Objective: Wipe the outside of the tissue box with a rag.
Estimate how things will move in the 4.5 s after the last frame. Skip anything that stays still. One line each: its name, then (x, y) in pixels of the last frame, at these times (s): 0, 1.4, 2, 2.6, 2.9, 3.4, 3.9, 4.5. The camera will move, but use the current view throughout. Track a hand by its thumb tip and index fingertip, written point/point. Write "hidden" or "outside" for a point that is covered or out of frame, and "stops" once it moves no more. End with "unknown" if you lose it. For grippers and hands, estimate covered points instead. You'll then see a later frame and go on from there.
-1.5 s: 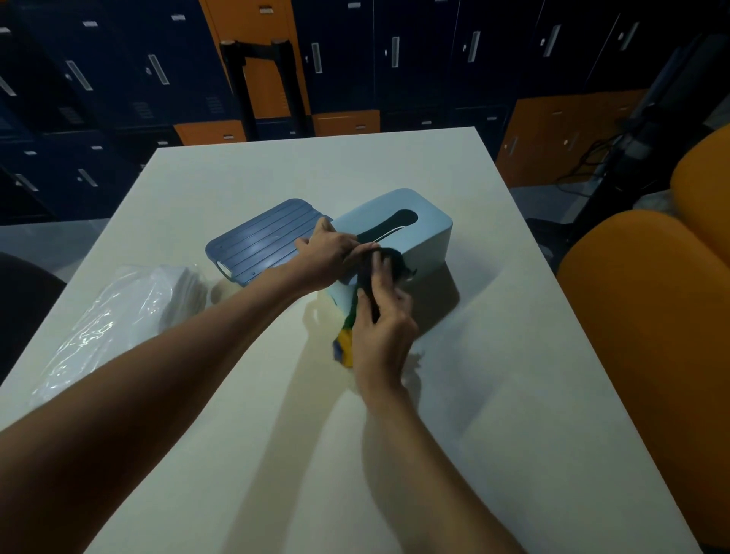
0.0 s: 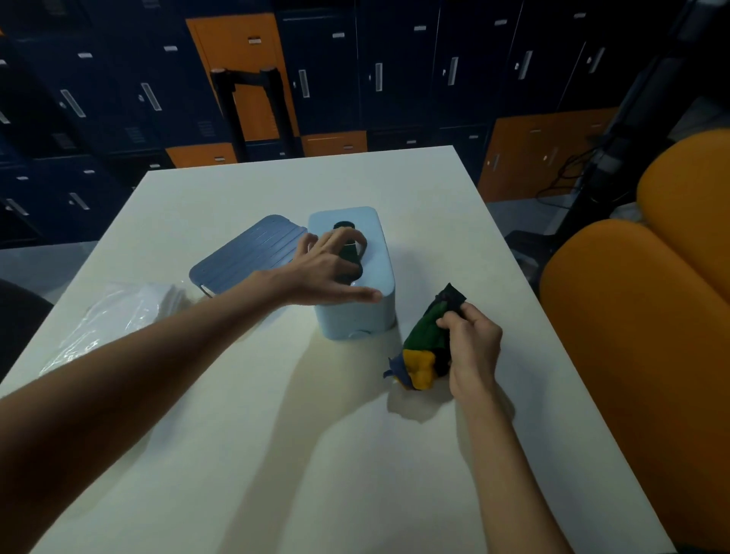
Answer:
light blue tissue box: (352, 272) (354, 260) stops
dark green, yellow and blue rag: (429, 340) (347, 341) (398, 311) (388, 325) (405, 279) (407, 285) (399, 261) (406, 298)
left hand: (379, 295)/(343, 296) (385, 269)/(362, 291) (377, 289)/(364, 282) (392, 264)/(382, 267) (392, 265)/(382, 266) (392, 262)/(385, 261) (390, 259)/(383, 262) (388, 256)/(384, 261)
right hand: (439, 325)/(436, 319) (364, 323)/(369, 320) (418, 293)/(412, 289) (393, 313)/(404, 284) (409, 270)/(419, 240) (413, 274)/(417, 248) (399, 284)/(400, 253) (418, 289)/(419, 265)

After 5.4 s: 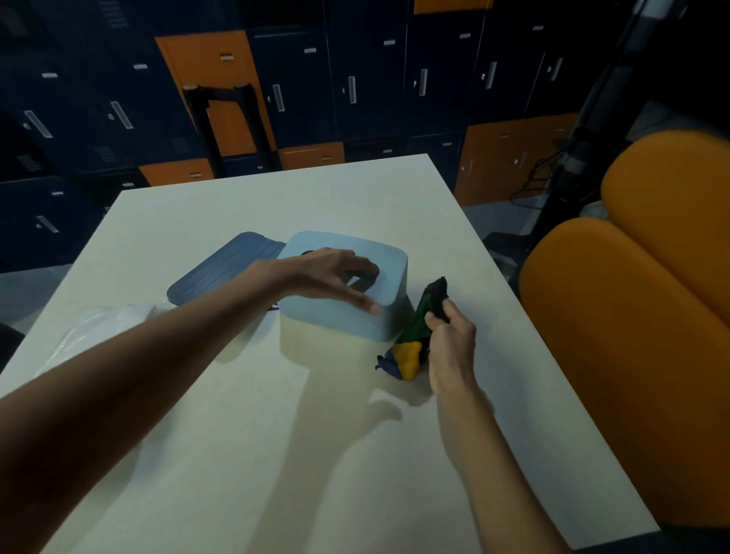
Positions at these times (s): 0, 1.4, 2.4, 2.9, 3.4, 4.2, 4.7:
dark green, yellow and blue rag: (417, 332) (383, 304) (365, 313) (358, 319) (363, 332) (391, 310) (382, 319)
left hand: (384, 306)/(377, 281) (388, 269)/(379, 249) (386, 265)/(377, 264) (380, 263)/(374, 270) (383, 266)/(379, 260) (381, 269)/(371, 272) (381, 269)/(375, 274)
right hand: (429, 318)/(432, 294) (394, 297)/(397, 277) (382, 307)/(382, 296) (374, 309)/(376, 297) (376, 317)/(385, 297) (405, 289)/(426, 279) (397, 297)/(416, 286)

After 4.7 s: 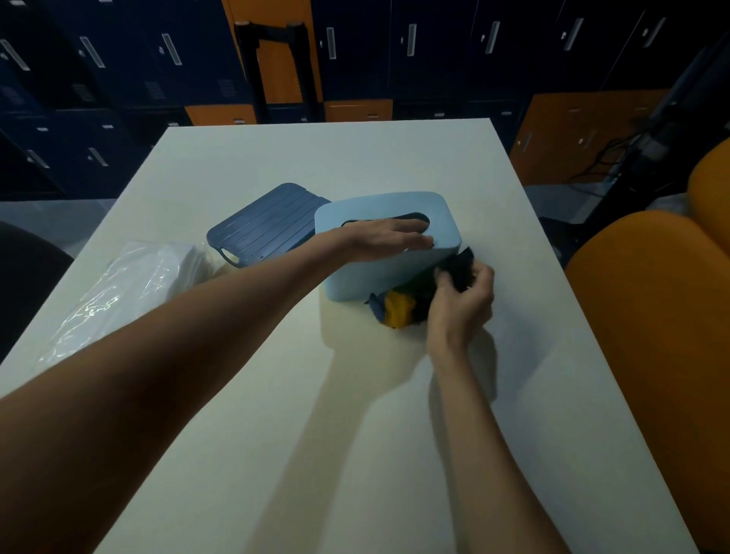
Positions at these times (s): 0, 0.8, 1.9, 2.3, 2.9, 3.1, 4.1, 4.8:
light blue tissue box: (387, 242) (387, 242) (392, 239) (392, 238) (391, 237) (390, 238) (382, 243) (392, 256)
dark green, yellow and blue rag: (422, 291) (355, 310) (392, 295) (346, 315) (361, 301) (352, 310) (414, 281) (424, 315)
left hand: (431, 238)/(422, 243) (432, 237)/(423, 242) (415, 242)/(399, 241) (414, 237)/(401, 236) (405, 232)/(404, 227) (405, 233)/(403, 233) (399, 232)/(398, 224) (377, 290)/(402, 238)
right hand: (442, 270)/(464, 261) (369, 287)/(388, 275) (408, 286)/(431, 261) (357, 312)/(378, 289) (378, 288)/(396, 263) (359, 305)/(377, 283) (425, 274)/(433, 248) (439, 292)/(441, 268)

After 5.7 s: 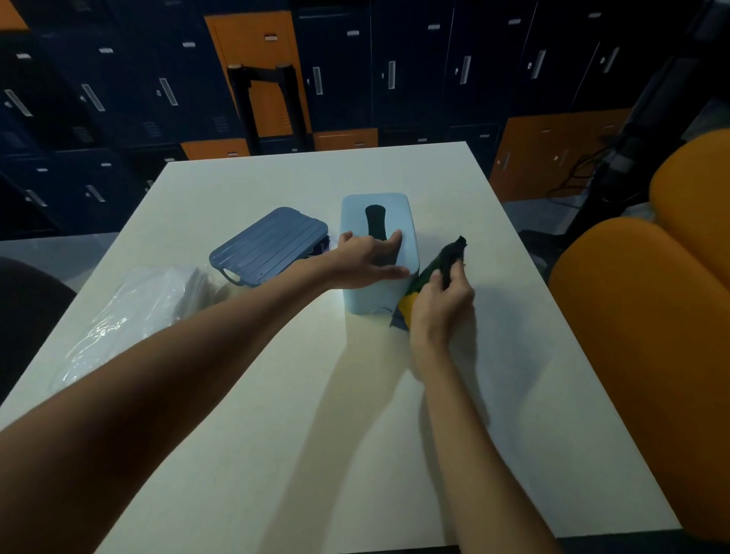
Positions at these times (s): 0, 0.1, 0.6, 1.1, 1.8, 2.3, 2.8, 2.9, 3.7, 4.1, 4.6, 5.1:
light blue tissue box: (379, 251) (378, 251) (381, 246) (381, 246) (381, 244) (380, 243) (381, 241) (380, 243) (394, 245) stops
dark green, yellow and blue rag: (425, 282) (418, 287) (424, 297) (410, 290) (383, 293) (403, 284) (395, 290) (376, 304) (426, 304) (386, 306) (392, 326) (417, 252)
left hand: (409, 265)/(400, 231) (406, 263)/(400, 231) (413, 255)/(399, 222) (412, 247)/(403, 223) (410, 229)/(403, 219) (402, 232)/(397, 224) (411, 228)/(402, 222) (412, 229)/(404, 222) (369, 270)/(401, 247) (385, 272)/(410, 242) (386, 273)/(412, 241) (386, 271)/(402, 232)
right hand: (440, 275)/(458, 251) (421, 288)/(438, 263) (443, 288)/(461, 270) (425, 277)/(435, 267) (392, 271)/(424, 257) (408, 273)/(427, 260) (405, 281)/(421, 270) (388, 289)/(401, 286) (442, 294)/(439, 282) (399, 293)/(416, 283) (412, 313)/(416, 307) (429, 276)/(420, 247)

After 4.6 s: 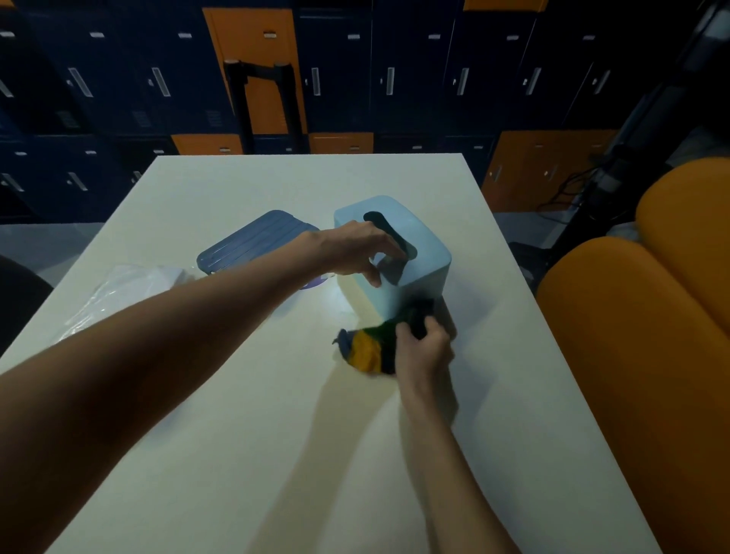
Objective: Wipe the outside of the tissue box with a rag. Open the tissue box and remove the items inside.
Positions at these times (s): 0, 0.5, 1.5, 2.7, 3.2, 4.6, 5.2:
light blue tissue box: (392, 255) (392, 254) (391, 256) (391, 256) (391, 256) (366, 246) (371, 270)
dark green, yellow and blue rag: (384, 340) (415, 266) (470, 319) (511, 371) (498, 360) stops
left hand: (379, 285)/(407, 253) (380, 283)/(397, 244) (454, 330)/(442, 298) (470, 359)/(472, 343) (252, 240)/(258, 234) (330, 239)/(348, 240) (347, 280)/(359, 277)
right hand: (404, 326)/(409, 320) (423, 290)/(415, 260) (485, 306)/(472, 291) (534, 298)/(531, 282) (335, 225)/(329, 206) (390, 261)/(393, 263) (424, 291)/(441, 282)

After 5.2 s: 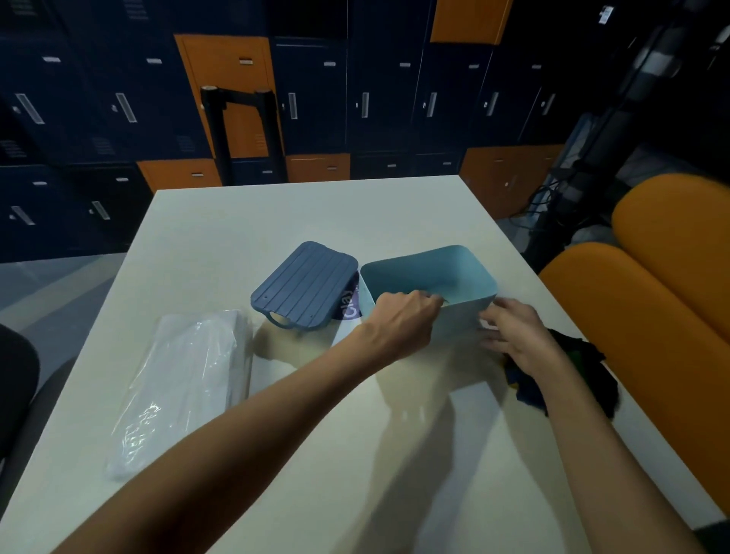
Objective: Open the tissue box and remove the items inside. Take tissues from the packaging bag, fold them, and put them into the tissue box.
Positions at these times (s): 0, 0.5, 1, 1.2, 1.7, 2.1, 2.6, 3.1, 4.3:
clear plastic pack of white tissues: (185, 388) (185, 388) (175, 400) (180, 397) (164, 421) (155, 392) (145, 378) (139, 335) (193, 341)
left hand: (420, 310)/(427, 305) (292, 253)/(287, 233) (116, 385)/(125, 394) (145, 398)/(134, 400) (121, 330)/(162, 355) (107, 250)/(135, 256) (80, 192)/(131, 229) (93, 200)/(104, 193) (198, 340)/(108, 261)
right hand: (482, 312)/(489, 301) (404, 247)/(397, 227) (209, 341)/(237, 359) (180, 351)/(246, 338) (181, 392)/(198, 362) (180, 373)/(188, 318) (185, 355)/(207, 301) (172, 333)/(207, 265) (184, 285)/(211, 241)

